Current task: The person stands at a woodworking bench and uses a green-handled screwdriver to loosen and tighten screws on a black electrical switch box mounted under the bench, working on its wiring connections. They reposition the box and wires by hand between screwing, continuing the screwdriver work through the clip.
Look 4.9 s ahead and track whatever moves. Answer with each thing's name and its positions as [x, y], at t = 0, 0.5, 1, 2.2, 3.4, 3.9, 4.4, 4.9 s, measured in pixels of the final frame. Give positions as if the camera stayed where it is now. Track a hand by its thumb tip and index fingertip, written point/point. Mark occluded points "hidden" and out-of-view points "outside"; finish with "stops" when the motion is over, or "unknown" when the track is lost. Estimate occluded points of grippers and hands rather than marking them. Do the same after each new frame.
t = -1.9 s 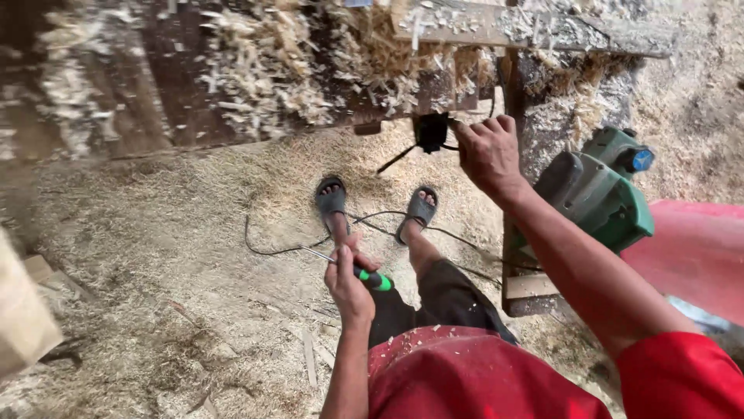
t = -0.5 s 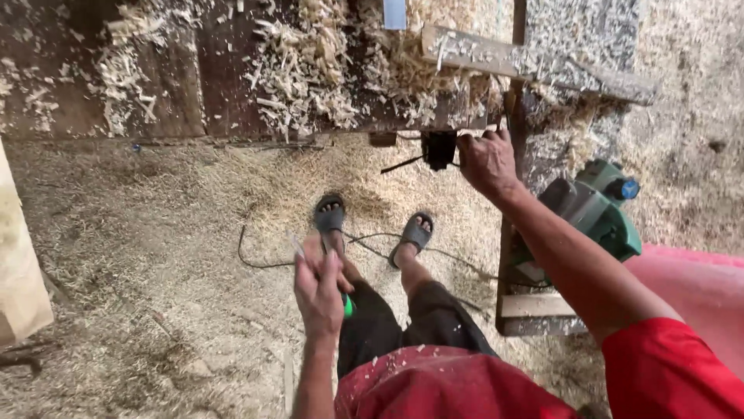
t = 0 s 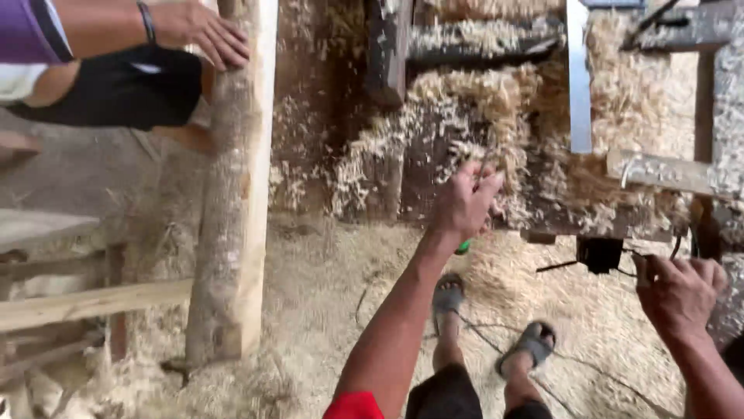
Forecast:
green-handled screwdriver: [467, 230] [425, 183] [418, 182] [413, 184] [413, 185] [419, 181] [422, 176] [427, 173]
looped black electrical wire: [646, 263] [598, 246] [592, 246] [596, 254] [609, 259] [609, 259] [612, 256] [597, 245]
left hand: [492, 180]/[483, 173] [458, 133]/[457, 143] [453, 122]/[449, 135] [443, 123]/[443, 138] [443, 124]/[443, 139] [452, 126]/[449, 141] [459, 122]/[454, 134] [455, 116]/[452, 131]
right hand: [635, 260]/[647, 271] [598, 229]/[606, 241] [596, 231]/[601, 245] [591, 258]/[597, 254] [543, 271]/[534, 266] [536, 283]/[530, 273] [627, 260]/[634, 263] [599, 240]/[606, 252]

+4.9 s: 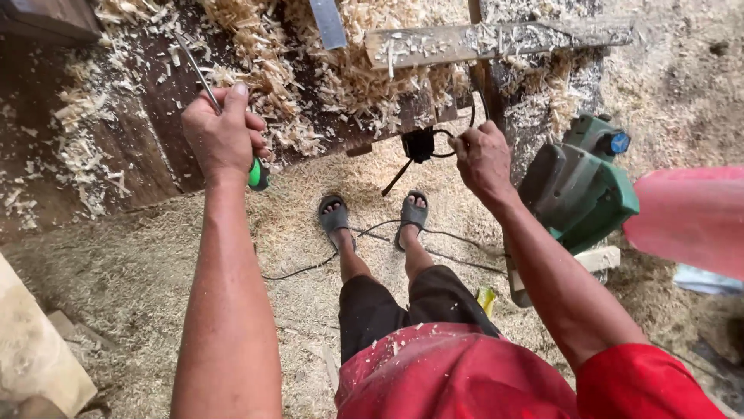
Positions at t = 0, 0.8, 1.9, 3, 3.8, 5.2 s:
green-handled screwdriver: [245, 154] [240, 148] [203, 169] [444, 230] [485, 139] [477, 134]
looped black electrical wire: [456, 142] [452, 138] [464, 141] [475, 140] stops
left hand: [237, 82]/[246, 99] [228, 78]/[236, 97] [186, 107]/[197, 121] [423, 205]/[435, 196] [439, 197]/[443, 213] [419, 223]/[420, 232]
right hand: [451, 138]/[462, 145] [446, 143]/[459, 148] [445, 144]/[461, 151] [467, 248]/[453, 234] [483, 147]/[488, 134] [478, 152]/[474, 141]

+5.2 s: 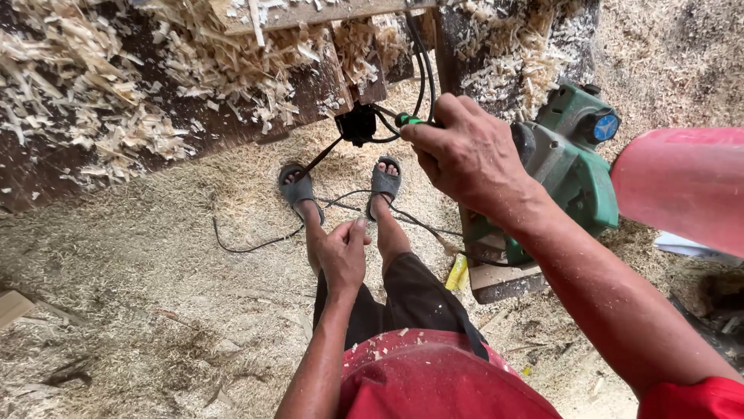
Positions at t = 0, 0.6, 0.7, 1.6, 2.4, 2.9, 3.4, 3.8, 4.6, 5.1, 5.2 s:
green-handled screwdriver: [413, 122] [455, 135] [456, 134] [445, 126] [419, 113] [410, 100] [393, 123] [399, 110] [405, 116] stops
looped black electrical wire: [395, 133] [395, 133] [409, 130] [406, 117] [399, 118] [399, 117] [408, 99] [387, 123] [391, 135] stops
left hand: [361, 221]/[366, 229] [405, 124]/[388, 119] [406, 119]/[388, 118] [397, 127]/[398, 127] [398, 125]/[395, 137] [399, 127]/[394, 136] [410, 116]/[396, 126] [400, 120]/[393, 120] [400, 127]/[403, 143] [397, 128]/[413, 143] [396, 128]/[412, 145]
right hand: [414, 147]/[408, 132] [459, 151]/[469, 131] [461, 152]/[471, 132] [454, 145]/[457, 123] [423, 136]/[421, 117] [419, 119]/[412, 105] [392, 131]/[403, 126] [398, 124]/[405, 107] [406, 131]/[409, 114] [413, 128]/[413, 115] [413, 131]/[414, 117]

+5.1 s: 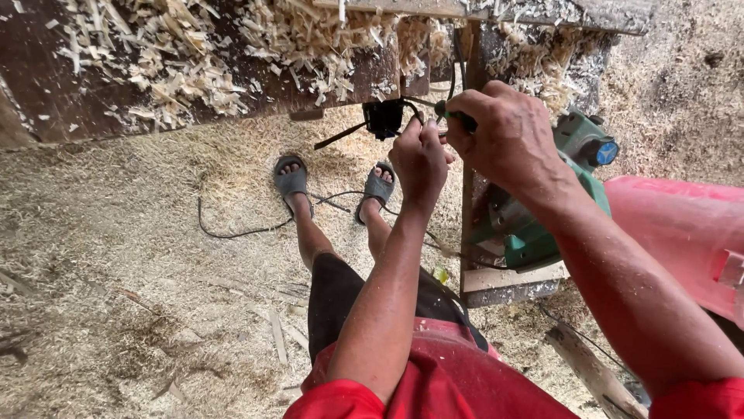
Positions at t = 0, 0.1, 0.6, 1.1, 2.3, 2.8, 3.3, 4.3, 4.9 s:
green-handled screwdriver: [448, 109] [448, 112] [444, 105] [447, 103] [444, 104] [440, 108] [439, 101] [449, 100] [453, 89]
left hand: [429, 123]/[439, 141] [429, 123]/[439, 141] [427, 127]/[437, 145] [424, 128]/[436, 147] [423, 154]/[425, 155] [366, 216]/[374, 214] [429, 152]/[415, 125] [428, 142]/[416, 118] [428, 146]/[416, 119]
right hand: [451, 122]/[452, 111] [451, 124]/[453, 112] [449, 115]/[449, 107] [451, 117]/[450, 105] [450, 103]/[454, 112] [459, 106]/[459, 93] [441, 97]/[462, 98] [459, 101]/[466, 96] [462, 86]/[468, 88]

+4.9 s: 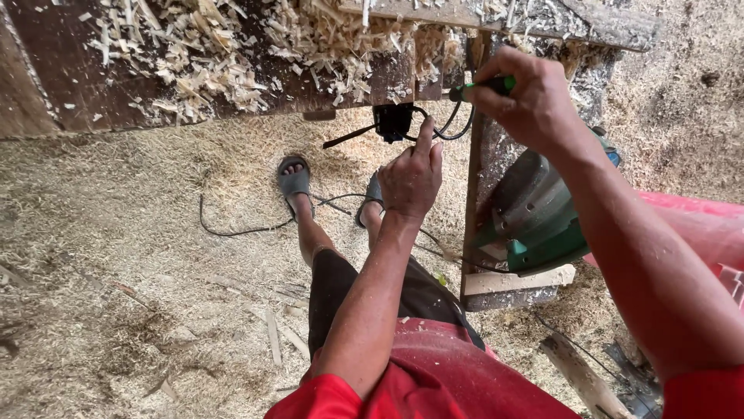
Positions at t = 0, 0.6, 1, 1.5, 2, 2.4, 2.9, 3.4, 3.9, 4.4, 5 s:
left hand: [438, 147]/[428, 121] [387, 166]/[392, 168] [396, 142]/[400, 140] [396, 145]/[397, 132] [395, 139]/[399, 140] [387, 137]/[396, 138] [390, 137]/[395, 135] [391, 142]/[397, 143] [405, 122]/[422, 135] [407, 117]/[419, 124] [408, 114]/[419, 120]
right hand: [476, 90]/[481, 92] [481, 91]/[489, 88] [480, 93]/[489, 91] [481, 95]/[489, 90] [475, 98]/[482, 97] [466, 103]/[477, 96] [465, 98]/[477, 90] stops

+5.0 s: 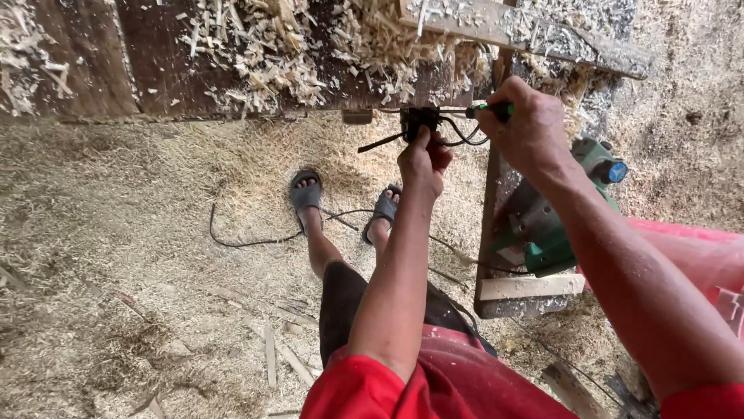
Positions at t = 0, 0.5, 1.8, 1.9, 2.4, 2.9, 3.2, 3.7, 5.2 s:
green-handled screwdriver: [480, 111] [483, 118] [482, 135] [481, 135] [525, 146] [390, 264] [290, 174] [249, 13] [262, 19]
looped black electrical wire: [465, 139] [465, 139] [465, 139] [465, 139] [465, 139] [465, 139] [465, 139] [455, 119] [450, 127]
left hand: [424, 128]/[434, 134] [405, 185]/[410, 195] [320, 304]/[317, 302] [319, 302]/[317, 295] [318, 300]/[315, 295] [370, 263]/[376, 250] [300, 141]/[312, 142] outside/[254, 0] [257, 13]/[261, 3]
right hand: [486, 111]/[495, 107] [482, 115]/[495, 107] [479, 148]/[485, 132] [479, 150]/[484, 134] [545, 151]/[539, 151] [404, 295]/[398, 276] [449, 207]/[449, 196] [447, 126]/[450, 121] [448, 117]/[457, 125]

